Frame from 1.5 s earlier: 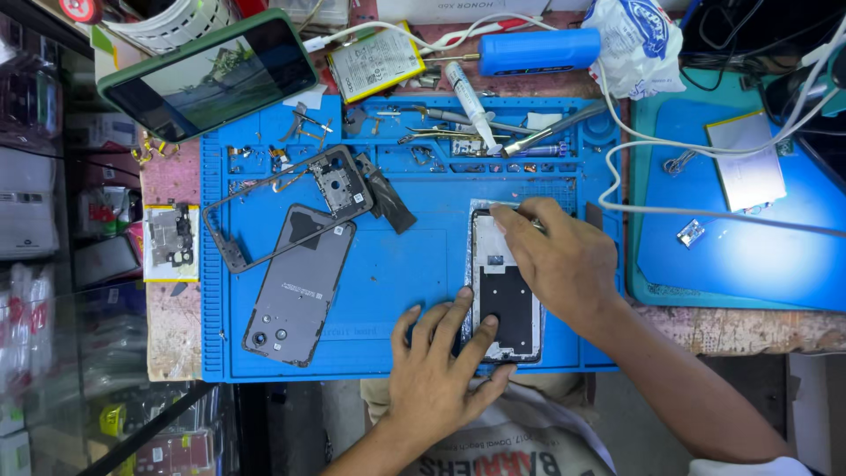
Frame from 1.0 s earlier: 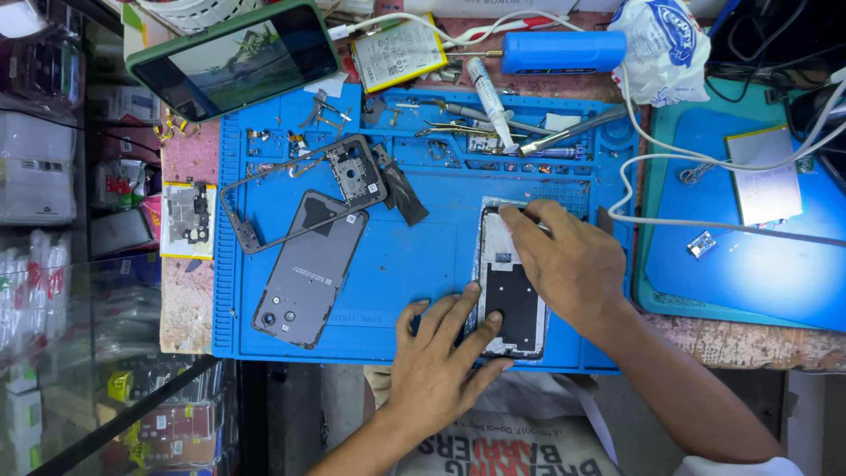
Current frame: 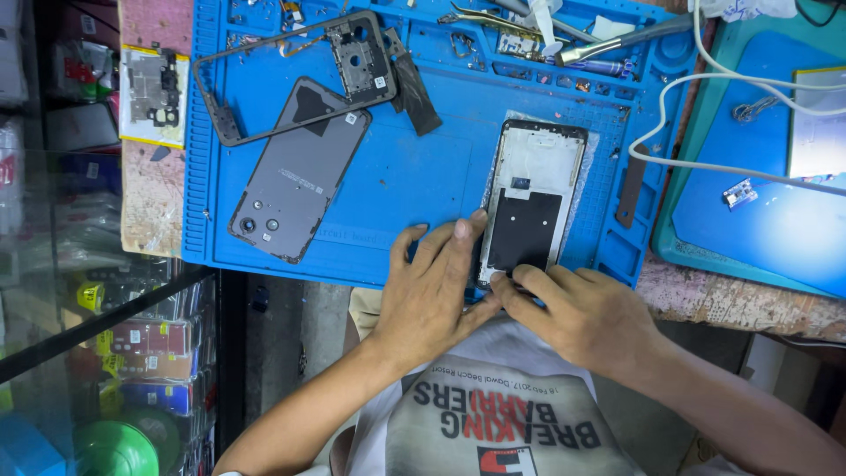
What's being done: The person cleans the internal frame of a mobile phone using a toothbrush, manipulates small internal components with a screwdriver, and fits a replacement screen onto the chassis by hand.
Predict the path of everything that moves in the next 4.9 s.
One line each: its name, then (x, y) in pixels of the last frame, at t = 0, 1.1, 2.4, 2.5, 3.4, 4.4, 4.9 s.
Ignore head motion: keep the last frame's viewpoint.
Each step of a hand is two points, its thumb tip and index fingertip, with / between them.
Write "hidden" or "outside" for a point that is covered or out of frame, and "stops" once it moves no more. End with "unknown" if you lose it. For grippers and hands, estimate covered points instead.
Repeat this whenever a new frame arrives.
phone chassis with silver and black inner plate: (531, 205) (539, 182) (552, 214) (551, 214) (547, 209) (549, 216) (555, 217)
bubble wrap sleeve with black writing: (542, 202) (570, 209) (527, 205) stops
silver precision knife: hidden (661, 235) hidden hidden (658, 205) hidden hidden
left hand: (505, 303)/(462, 219) (586, 242)/(482, 133) (545, 305)/(520, 223) (545, 307)/(519, 225) (533, 307)/(496, 200) (546, 317)/(513, 211) (550, 305)/(503, 203)
right hand: (528, 307)/(505, 280) (634, 221)/(638, 198) (539, 144)/(545, 132) (539, 145)/(544, 132) (528, 204)/(530, 186) (558, 220)/(561, 207) (542, 153)/(544, 137)

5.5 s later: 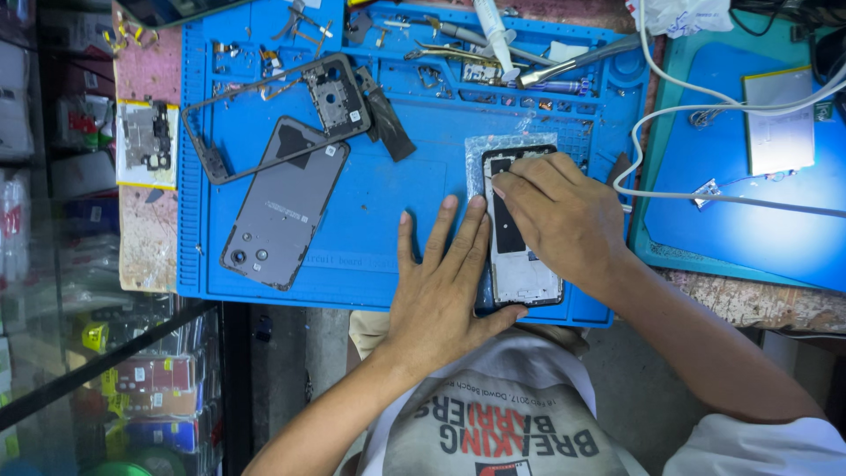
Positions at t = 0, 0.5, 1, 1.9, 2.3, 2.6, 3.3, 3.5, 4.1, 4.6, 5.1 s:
phone chassis with silver and black inner plate: (521, 227) (522, 226) (527, 228) (523, 226) (520, 234) (520, 229) (530, 227) (541, 231) (535, 217) (525, 226) (518, 224)
bubble wrap sleeve with black writing: (505, 219) (505, 219) (505, 219) (505, 219) (505, 219) (505, 219) (505, 219) (505, 219) (548, 268) (458, 274) (458, 274)
silver precision knife: hidden hidden hidden (627, 241) (623, 286) (627, 301) (644, 270) (663, 272) (692, 283) hidden hidden
left hand: (524, 317)/(480, 219) (520, 315)/(481, 218) (517, 320)/(486, 220) (516, 321)/(487, 240) (513, 324)/(493, 224) (507, 325)/(490, 224) (519, 326)/(497, 215) (493, 282)/(516, 204) (497, 262)/(521, 161) (468, 288)/(437, 195) (461, 281)/(431, 197)
right hand: (506, 197)/(500, 178) (506, 168)/(508, 158) (506, 167)/(508, 156) (514, 239)/(507, 216) (517, 290)/(503, 260) (518, 327)/(505, 295) (540, 323)/(530, 305) (619, 258)/(623, 248) (656, 267)/(661, 257) (462, 214)/(464, 203) (454, 213)/(452, 198)

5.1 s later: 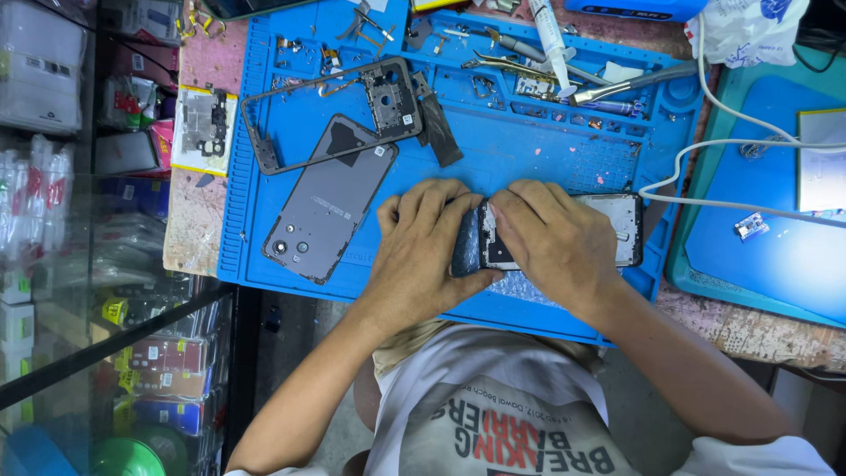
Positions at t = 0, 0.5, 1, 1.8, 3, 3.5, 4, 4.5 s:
phone chassis with silver and black inner plate: (562, 231) (561, 230) (560, 215) (555, 217) (544, 233) (555, 228) (517, 224) (527, 224)
bubble wrap sleeve with black writing: (526, 271) (526, 271) (526, 271) (526, 271) (526, 271) (574, 260) (535, 220) (535, 220)
silver precision knife: hidden hidden (606, 256) (602, 248) (675, 212) (825, 201) hidden hidden
left hand: (496, 284)/(475, 198) (494, 283)/(474, 198) (491, 286)/(484, 192) (492, 287)/(485, 199) (584, 383)/(537, 295) (495, 252)/(555, 166) (458, 282)/(430, 186) (468, 283)/(445, 197)
right hand: (496, 215)/(497, 200) (498, 239)/(495, 225) (506, 276)/(492, 248) (511, 285)/(492, 262) (605, 178)/(606, 166) (770, 179)/(774, 175) (492, 228)/(495, 220) (465, 211)/(468, 202)

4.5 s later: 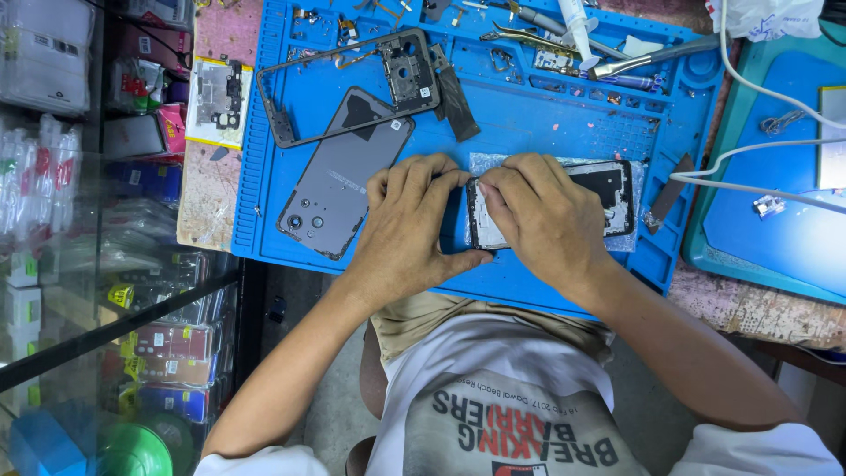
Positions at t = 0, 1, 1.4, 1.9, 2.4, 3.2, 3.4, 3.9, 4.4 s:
phone chassis with silver and black inner plate: (549, 205) (561, 206) (550, 200) (553, 212) (558, 209) (541, 253) (515, 222) (497, 225) (548, 192)
silver precision knife: hidden (595, 206) (651, 173) (733, 126) stops
dark-handled brush with metal ferrule: (653, 57) (653, 57) (653, 57) (653, 57) (653, 57) (653, 57) (653, 57) (652, 58) outside
left hand: (485, 267)/(465, 177) (478, 256)/(463, 172) (478, 265)/(479, 194) (487, 259)/(492, 164) (487, 260)/(487, 161) (518, 315)/(482, 181) (481, 286)/(435, 120) (463, 136)/(529, 128) (566, 244)/(541, 159)
right hand: (486, 191)/(489, 181) (512, 263)/(489, 242) (659, 117)/(668, 113) (556, 176)/(559, 169) (601, 137)/(611, 142) (636, 129)/(634, 124) (694, 84)/(689, 65) (660, 68)/(666, 45) (819, 160)/(780, 116)

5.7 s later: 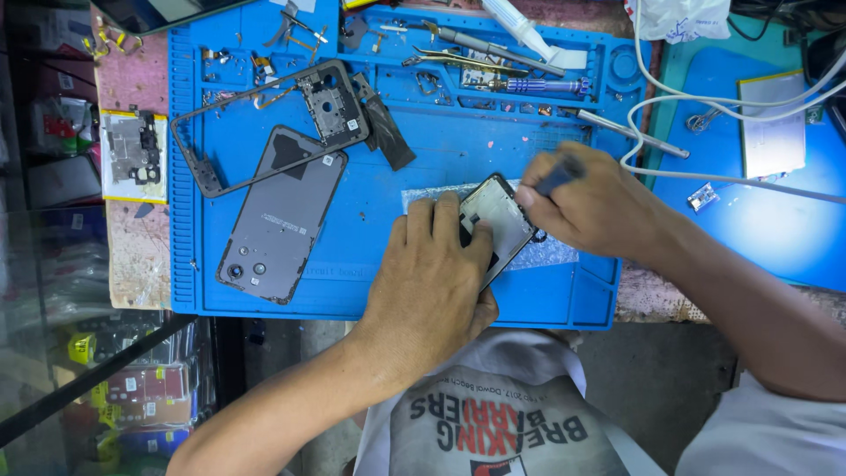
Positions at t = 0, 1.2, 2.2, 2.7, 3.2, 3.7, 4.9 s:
dark-handled brush with metal ferrule: (558, 177) (581, 146) (566, 222) (558, 333) (569, 277) (565, 213) (667, 192)
left hand: (484, 304)/(475, 234) (461, 330)/(493, 228) (466, 331)/(493, 230) (469, 330)/(492, 228) (470, 327)/(497, 228) (471, 325)/(495, 226) (507, 290)/(485, 178)
right hand: (518, 196)/(526, 190) (532, 167)/(534, 155) (530, 215)/(538, 213) (516, 299)/(534, 300) (524, 276)/(530, 272) (523, 235)/(529, 231) (579, 184)/(583, 168)

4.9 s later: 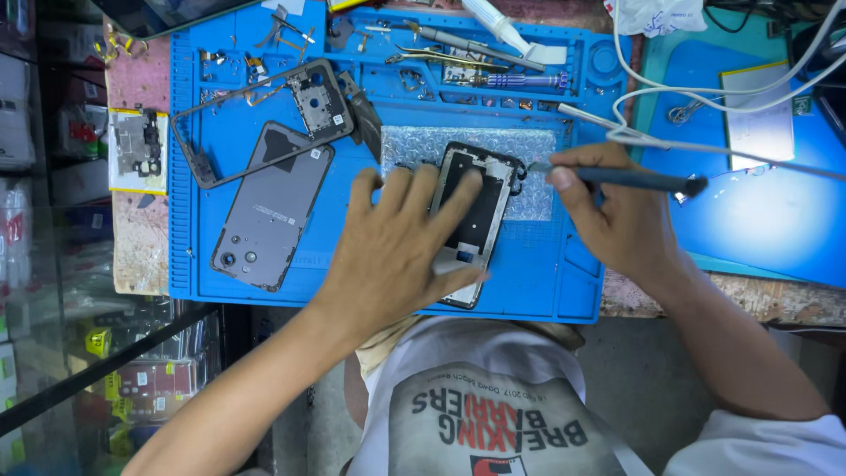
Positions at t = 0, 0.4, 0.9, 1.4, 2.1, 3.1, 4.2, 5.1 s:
dark-handled brush with metal ferrule: (619, 177) (486, 119) (466, 121) (489, 139) (536, 130) (589, 150) (539, 289) (532, 278)
left hand: (486, 280)/(462, 174) (462, 315)/(464, 209) (456, 320)/(460, 212) (458, 320)/(463, 215) (461, 320)/(467, 214) (458, 319)/(467, 214) (449, 324)/(462, 212) (436, 326)/(465, 213)
right hand: (553, 180)/(558, 166) (453, 139)/(466, 128) (438, 146)/(464, 140) (455, 159)/(471, 150) (504, 159)/(530, 156) (532, 179)/(544, 174) (495, 259)/(511, 258) (492, 278)/(503, 274)

